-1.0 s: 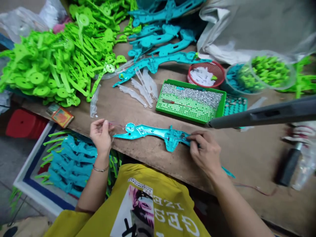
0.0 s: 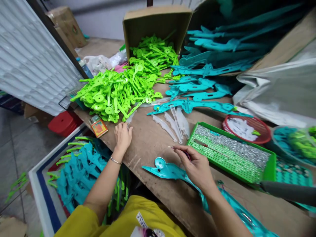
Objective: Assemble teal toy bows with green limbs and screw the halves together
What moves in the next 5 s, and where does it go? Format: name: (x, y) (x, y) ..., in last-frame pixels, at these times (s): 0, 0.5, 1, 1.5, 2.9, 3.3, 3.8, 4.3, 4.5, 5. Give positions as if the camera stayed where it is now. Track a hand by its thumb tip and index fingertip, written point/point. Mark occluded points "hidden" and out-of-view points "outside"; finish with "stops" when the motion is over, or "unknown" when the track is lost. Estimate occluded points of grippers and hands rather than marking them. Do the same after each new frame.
green plastic bow limb: (137, 107) (139, 105) (146, 118) (154, 133) (175, 112) stops
green plastic bow limb: (153, 96) (153, 96) (153, 96) (153, 96) (156, 125) (166, 125) (176, 121) stops
green plastic bow limb: hidden hidden hidden hidden hidden hidden hidden (119, 104) (129, 119) (145, 152)
thin red and black wire: (220, 184) (222, 183) (225, 186) (230, 191) stops
left hand: (133, 129)/(133, 125) (139, 105)/(143, 103) (147, 119)/(153, 113) (149, 136)/(159, 127) (163, 130)/(161, 126) (171, 127)/(168, 126) (162, 112)/(165, 111) (127, 100)/(120, 98) (133, 114)/(132, 114) (139, 150)/(143, 154)
right hand: (175, 150)/(171, 149) (175, 153)/(171, 153) (180, 160)/(174, 159) (183, 164)/(178, 162) (182, 163)/(176, 162) (182, 163)/(176, 161) (181, 163)/(177, 162) (180, 164)/(176, 162) (179, 164)/(175, 162) (182, 164)/(178, 163)

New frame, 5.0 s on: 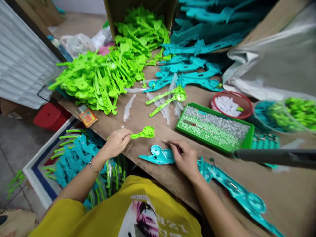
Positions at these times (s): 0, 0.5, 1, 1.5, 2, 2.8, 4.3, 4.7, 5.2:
green plastic bow limb: (135, 136) (141, 148) (141, 145) (143, 140) (145, 139) stops
thin red and black wire: (212, 161) (211, 160) (211, 159) (210, 159) (209, 158) (210, 158) (205, 156) stops
left hand: (129, 135)/(133, 138) (137, 145)/(136, 150) (139, 142)/(137, 146) (146, 148)/(154, 143) (147, 145)/(157, 147) (154, 170)/(159, 140) (140, 142)/(139, 136) (143, 141)/(141, 134) (151, 143)/(147, 137)
right hand: (171, 143)/(167, 143) (172, 143)/(168, 142) (172, 143)/(168, 143) (171, 143)/(168, 143) (172, 143)/(167, 143) (172, 145)/(168, 144) (152, 141)/(152, 144) (152, 142)/(150, 144) (152, 143)/(151, 145)

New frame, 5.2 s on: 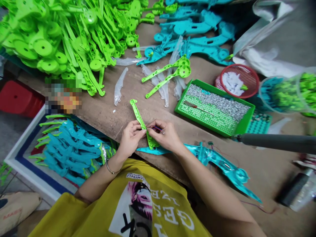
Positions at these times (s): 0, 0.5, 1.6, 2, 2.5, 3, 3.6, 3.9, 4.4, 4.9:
right hand: (149, 130)/(147, 131) (152, 130)/(148, 130) (150, 140)/(145, 138) (148, 140)/(148, 134) (146, 139)/(143, 129) (150, 142)/(153, 135) (157, 146)/(155, 142) (160, 143)/(160, 143) (155, 141)/(155, 141) (157, 137)/(157, 139)

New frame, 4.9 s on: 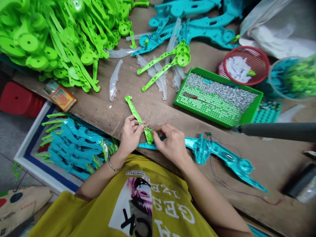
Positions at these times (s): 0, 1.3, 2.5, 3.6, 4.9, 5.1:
teal toy bow half: (202, 148) (202, 148) (205, 148) (207, 148) (210, 147) (211, 146)
left hand: (146, 124)/(137, 118) (139, 139)/(140, 125) (154, 148)/(157, 127) (153, 148)/(153, 137) (156, 147)/(165, 136) (155, 147)/(165, 137)
right hand: (155, 131)/(155, 134) (152, 131)/(153, 135) (167, 136)/(164, 138) (164, 135)/(164, 136) (174, 138)/(171, 138) (174, 139)/(170, 140)

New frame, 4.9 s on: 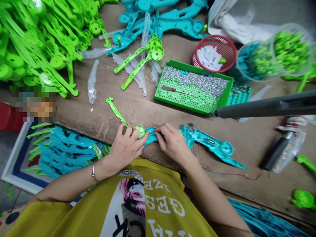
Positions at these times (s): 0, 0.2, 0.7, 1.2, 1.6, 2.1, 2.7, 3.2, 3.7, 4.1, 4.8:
teal toy bow half: (186, 137) (187, 136) (188, 135) (187, 136) (188, 136) (186, 135) (168, 139) stops
thin red and black wire: (191, 126) (191, 126) (192, 127) (192, 126) (192, 126) (191, 124) (180, 128) (128, 128) (128, 127) (127, 127) (125, 127)
left hand: (141, 144)/(149, 132) (141, 144)/(149, 133) (140, 144)/(150, 133) (139, 144)/(152, 133) (139, 143)/(151, 134) (143, 144)/(151, 131) (143, 151)/(139, 133) (131, 144)/(125, 125) (129, 140)/(119, 118) (129, 139)/(118, 116) (129, 140)/(125, 122)
right hand: (157, 133)/(154, 133) (157, 133)/(154, 135) (156, 131)/(156, 134) (172, 132)/(169, 134) (170, 132)/(167, 135) (172, 136)/(166, 134) (115, 124)/(111, 123) (120, 115)/(118, 117) (120, 114)/(117, 117) (122, 110)/(115, 112) (117, 110)/(114, 113)

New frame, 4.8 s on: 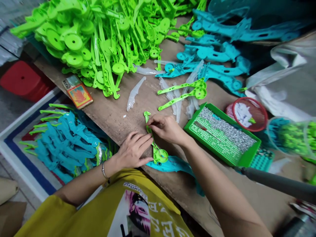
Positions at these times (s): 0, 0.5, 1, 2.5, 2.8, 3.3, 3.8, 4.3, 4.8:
clear plastic limb cover: (134, 93) (134, 93) (134, 93) (134, 93) (134, 93) (136, 88) (136, 125) (147, 136) (148, 136)
thin red and black wire: (155, 145) (155, 144) (155, 145) (155, 145) (213, 167) (217, 169) (220, 171) (222, 172) (222, 172)
left hand: (152, 159)/(154, 139) (154, 160)/(154, 140) (154, 161)/(153, 139) (155, 159)/(152, 138) (155, 159)/(153, 139) (135, 101)/(136, 95) (146, 132)/(141, 128) (156, 146)/(140, 122) (156, 145)/(144, 121)
right hand: (152, 126)/(148, 127) (151, 125)/(146, 125) (153, 126)/(148, 123) (154, 127)/(150, 122) (154, 133)/(151, 133) (157, 131)/(147, 123) (158, 131)/(151, 125) (156, 131)/(151, 125) (156, 131)/(151, 125)

